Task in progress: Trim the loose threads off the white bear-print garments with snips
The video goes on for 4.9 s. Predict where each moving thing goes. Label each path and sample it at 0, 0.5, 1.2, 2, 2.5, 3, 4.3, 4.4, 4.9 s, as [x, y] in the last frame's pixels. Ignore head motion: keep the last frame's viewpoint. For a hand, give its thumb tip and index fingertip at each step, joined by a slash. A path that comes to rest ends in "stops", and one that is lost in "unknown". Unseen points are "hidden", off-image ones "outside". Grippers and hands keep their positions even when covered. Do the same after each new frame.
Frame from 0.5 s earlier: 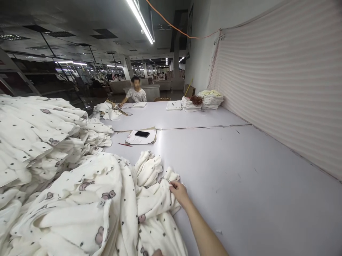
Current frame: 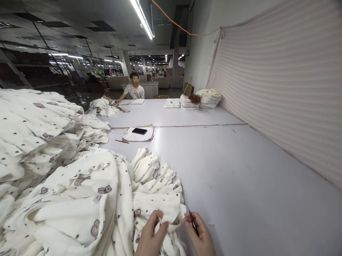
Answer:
black thread snips: [193, 223] [181, 227] [187, 245] [178, 235] [173, 230] [181, 230] [192, 199] [189, 195] [186, 192]
white bear-print garment: [166, 210] [161, 218] [160, 225] [159, 229] [158, 231] [161, 241] hidden hidden hidden
left hand: [168, 219]/[165, 221] [161, 238]/[157, 248] [157, 248]/[162, 243] unknown
right hand: [184, 221]/[182, 217] [175, 222]/[172, 226] [178, 244]/[174, 238] unknown

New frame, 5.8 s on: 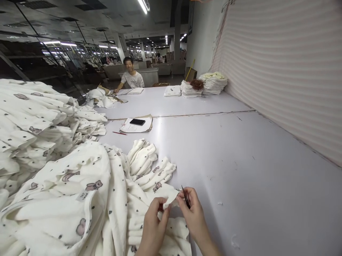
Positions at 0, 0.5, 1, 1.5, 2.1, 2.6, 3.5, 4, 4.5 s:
black thread snips: [186, 198] [178, 211] [179, 212] [173, 205] [173, 206] [173, 218] [172, 168] [173, 190] [177, 206]
white bear-print garment: [165, 197] [164, 203] [164, 202] [162, 207] [160, 214] [158, 218] [157, 211] hidden hidden
white bear-print garment: [160, 174] [160, 174] [160, 174] [160, 174] [160, 174] [160, 174] [157, 177] [158, 185] [160, 194]
left hand: [168, 206]/[168, 206] [167, 208]/[166, 207] [165, 209]/[165, 209] [164, 208]/[164, 199] [162, 212]/[162, 208] [159, 212]/[158, 214] [155, 191]/[155, 188] [156, 195]/[158, 193] [150, 206]/[156, 202]
right hand: [178, 198]/[179, 196] [175, 210]/[170, 204] [175, 211]/[170, 209] [166, 205]/[163, 202] [166, 205]/[166, 213] [164, 217]/[163, 211] [167, 167]/[169, 168] [165, 188]/[167, 177] [166, 204]/[169, 211]

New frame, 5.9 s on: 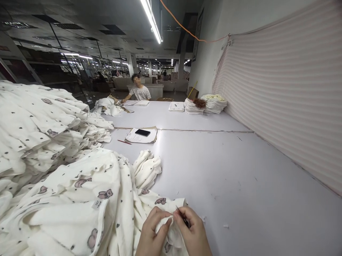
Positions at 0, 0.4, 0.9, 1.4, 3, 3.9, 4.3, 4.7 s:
black thread snips: [185, 220] [185, 226] [186, 228] [188, 233] [164, 184] [179, 211] [180, 219] [183, 245]
white bear-print garment: [147, 171] [147, 171] [147, 171] [147, 171] [153, 188] [161, 227] [158, 231] [158, 234]
left hand: [170, 219]/[173, 218] [168, 218]/[173, 216] [167, 223]/[172, 222] [159, 230]/[169, 230] unknown
right hand: [177, 212]/[177, 217] [177, 223]/[173, 221] [179, 231]/[176, 237] [182, 234]/[182, 245] [163, 188]/[160, 189] [173, 209]/[173, 219] [174, 221]/[174, 217] [173, 241]/[175, 252]

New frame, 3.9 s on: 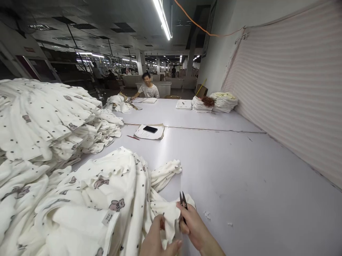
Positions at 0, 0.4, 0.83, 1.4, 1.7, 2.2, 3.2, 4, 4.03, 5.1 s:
black thread snips: [183, 203] [184, 210] [187, 232] [181, 225] [176, 218] [179, 230] [198, 203] [194, 221] [193, 223] [199, 226]
white bear-print garment: [167, 213] [164, 216] [164, 218] [162, 226] [164, 226] [165, 231] [172, 240] hidden hidden hidden
white bear-print garment: hidden hidden hidden hidden hidden hidden [178, 212] [174, 221] [174, 221] [174, 219]
right hand: [178, 200]/[178, 210] [179, 210]/[179, 207] [177, 227]/[179, 237] [172, 223]/[170, 215] [172, 215]/[168, 215] [175, 228]/[172, 222] [194, 202]/[194, 208] [186, 220]/[185, 215] [185, 224]/[183, 216] [188, 224]/[189, 228]

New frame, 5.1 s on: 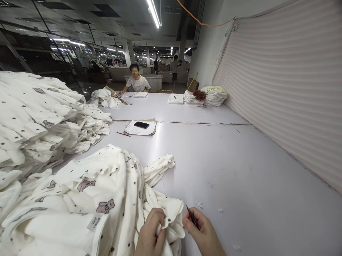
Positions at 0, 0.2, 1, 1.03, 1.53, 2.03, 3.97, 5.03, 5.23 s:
black thread snips: [192, 218] [180, 224] [182, 228] [182, 228] [173, 220] [181, 216] [170, 185] [167, 206] [162, 205]
white bear-print garment: [168, 213] [168, 215] [167, 214] [167, 214] [159, 216] [161, 217] hidden hidden hidden
white bear-print garment: hidden hidden hidden hidden hidden hidden [153, 187] [151, 196] [150, 197]
left hand: [161, 226]/[163, 230] [161, 226]/[163, 230] [161, 225]/[163, 229] [161, 226]/[163, 229] [164, 216]/[164, 219] [164, 210]/[166, 214] [149, 199]/[146, 206] [145, 204]/[144, 210] [145, 204]/[146, 210]
right hand: [182, 217]/[183, 221] [178, 223]/[174, 222] [177, 230]/[173, 228] [176, 230]/[173, 228] [166, 219]/[166, 218] [173, 216]/[171, 214] [164, 184]/[164, 189] [159, 206]/[158, 202] [158, 205]/[156, 203]

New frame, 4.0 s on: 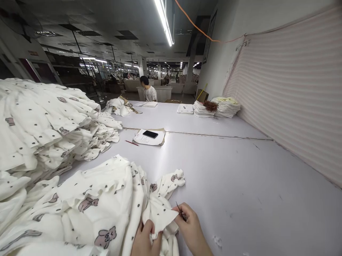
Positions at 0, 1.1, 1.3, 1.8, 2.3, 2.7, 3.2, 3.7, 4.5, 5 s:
black thread snips: [182, 213] [178, 246] [173, 243] [174, 239] [174, 237] [172, 227] [175, 234] [183, 235] [184, 210] [188, 205]
white bear-print garment: [161, 213] [158, 225] [157, 227] [158, 227] [156, 224] [157, 225] [160, 230] [163, 233] [164, 220] hidden
white bear-print garment: [170, 183] [170, 183] [170, 183] [170, 183] [170, 183] [170, 183] [170, 183] [170, 183] [170, 183] [174, 196]
left hand: [155, 229]/[151, 238] [151, 235]/[150, 244] [150, 237]/[151, 245] [150, 237]/[151, 243] [151, 234]/[151, 241] [154, 231]/[156, 227] [162, 234]/[164, 219] [163, 223]/[165, 228] [170, 232]/[169, 239] [168, 222]/[165, 206]
right hand: [175, 210]/[174, 217] [169, 244]/[167, 236] [167, 242]/[165, 237] [167, 236]/[165, 241] [165, 241]/[163, 229] [164, 223]/[164, 218] [170, 230]/[166, 232] [174, 231]/[173, 227] [177, 205]/[176, 206] [181, 202]/[181, 207]

